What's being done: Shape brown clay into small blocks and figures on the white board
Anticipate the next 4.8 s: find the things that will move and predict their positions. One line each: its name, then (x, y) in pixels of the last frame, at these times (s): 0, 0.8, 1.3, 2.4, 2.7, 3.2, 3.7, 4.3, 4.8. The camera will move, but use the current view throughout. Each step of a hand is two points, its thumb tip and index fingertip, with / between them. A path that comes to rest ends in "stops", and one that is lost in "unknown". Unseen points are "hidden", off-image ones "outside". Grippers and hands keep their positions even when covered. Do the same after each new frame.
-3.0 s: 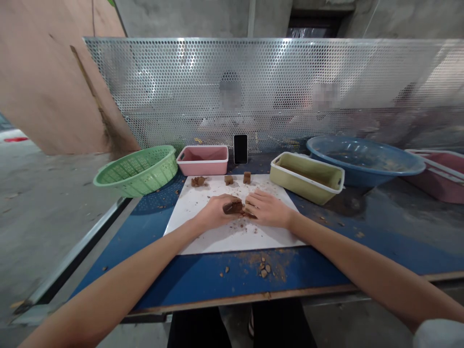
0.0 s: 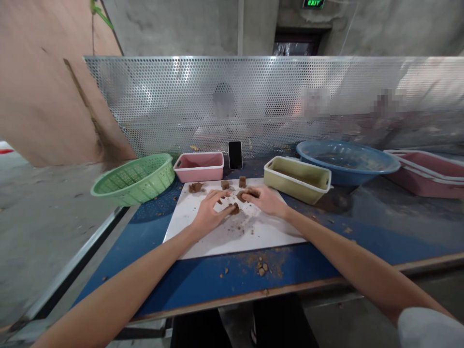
left hand: (234, 206)/(233, 194) (238, 211)/(233, 202) (239, 211)/(233, 204) (236, 208)/(230, 203) (236, 207)/(231, 202) (238, 212)/(236, 200) (239, 210)/(237, 202) (239, 218)/(235, 201) (241, 220)/(235, 208)
right hand: (242, 194)/(242, 201) (236, 210)/(240, 213) (236, 209)/(239, 212) (235, 207)/(239, 206) (238, 204)/(237, 203) (235, 203)/(235, 208) (235, 204)/(238, 210) (245, 216)/(239, 212) (243, 217)/(240, 215)

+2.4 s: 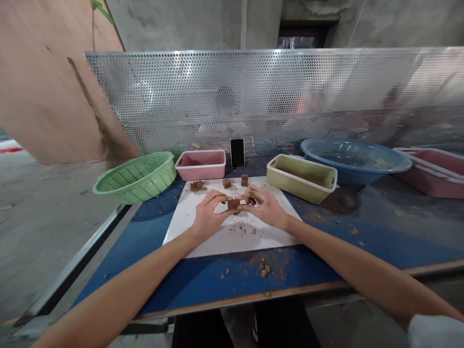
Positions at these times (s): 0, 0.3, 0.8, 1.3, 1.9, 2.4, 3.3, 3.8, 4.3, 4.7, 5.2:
left hand: (238, 207)/(231, 202) (237, 206)/(232, 201) (240, 211)/(238, 199) (241, 210)/(238, 201) (241, 217)/(237, 200) (242, 219)/(237, 207) (242, 217)/(237, 210) (244, 219)/(238, 203) stops
right hand: (237, 207)/(241, 206) (239, 203)/(238, 202) (236, 202)/(237, 207) (236, 204)/(239, 209) (246, 216)/(241, 211) (245, 216)/(241, 214) (244, 217)/(242, 215) (244, 217)/(242, 215) (244, 218)/(241, 214) (274, 170)/(275, 168) (281, 167)/(291, 175)

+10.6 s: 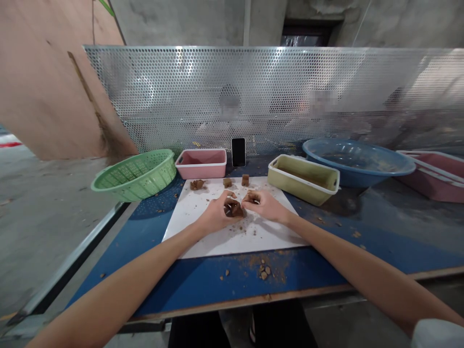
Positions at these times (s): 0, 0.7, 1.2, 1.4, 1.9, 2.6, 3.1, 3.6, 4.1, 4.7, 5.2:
left hand: (243, 218)/(236, 199) (244, 218)/(237, 199) (244, 218)/(236, 199) (244, 218)/(237, 199) (243, 218)/(236, 200) (242, 223)/(236, 199) (238, 219)/(235, 203) (233, 214)/(234, 202) stops
right hand: (242, 204)/(244, 208) (243, 205)/(244, 209) (242, 203)/(243, 207) (242, 203)/(243, 208) (245, 206)/(248, 210) (243, 213)/(248, 215) (239, 217)/(245, 212) (239, 214)/(245, 212) (237, 213)/(243, 213) (239, 213)/(242, 215) (236, 217)/(242, 213)

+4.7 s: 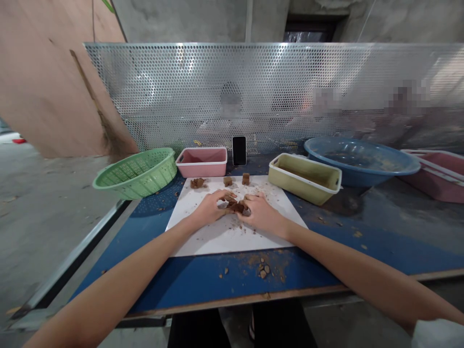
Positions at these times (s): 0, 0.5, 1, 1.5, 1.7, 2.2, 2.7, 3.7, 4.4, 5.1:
left hand: (235, 210)/(235, 198) (234, 210)/(235, 199) (236, 210)/(235, 198) (235, 210)/(236, 199) (235, 210)/(236, 199) (224, 207)/(227, 205) (224, 209)/(226, 212) (242, 218)/(235, 205) stops

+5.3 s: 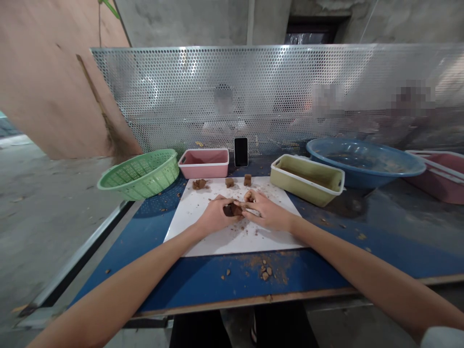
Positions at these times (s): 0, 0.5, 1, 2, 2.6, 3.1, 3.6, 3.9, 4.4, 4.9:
right hand: (244, 214)/(236, 211) (246, 207)/(243, 213) (247, 206)/(250, 216) (245, 212)/(241, 218) unknown

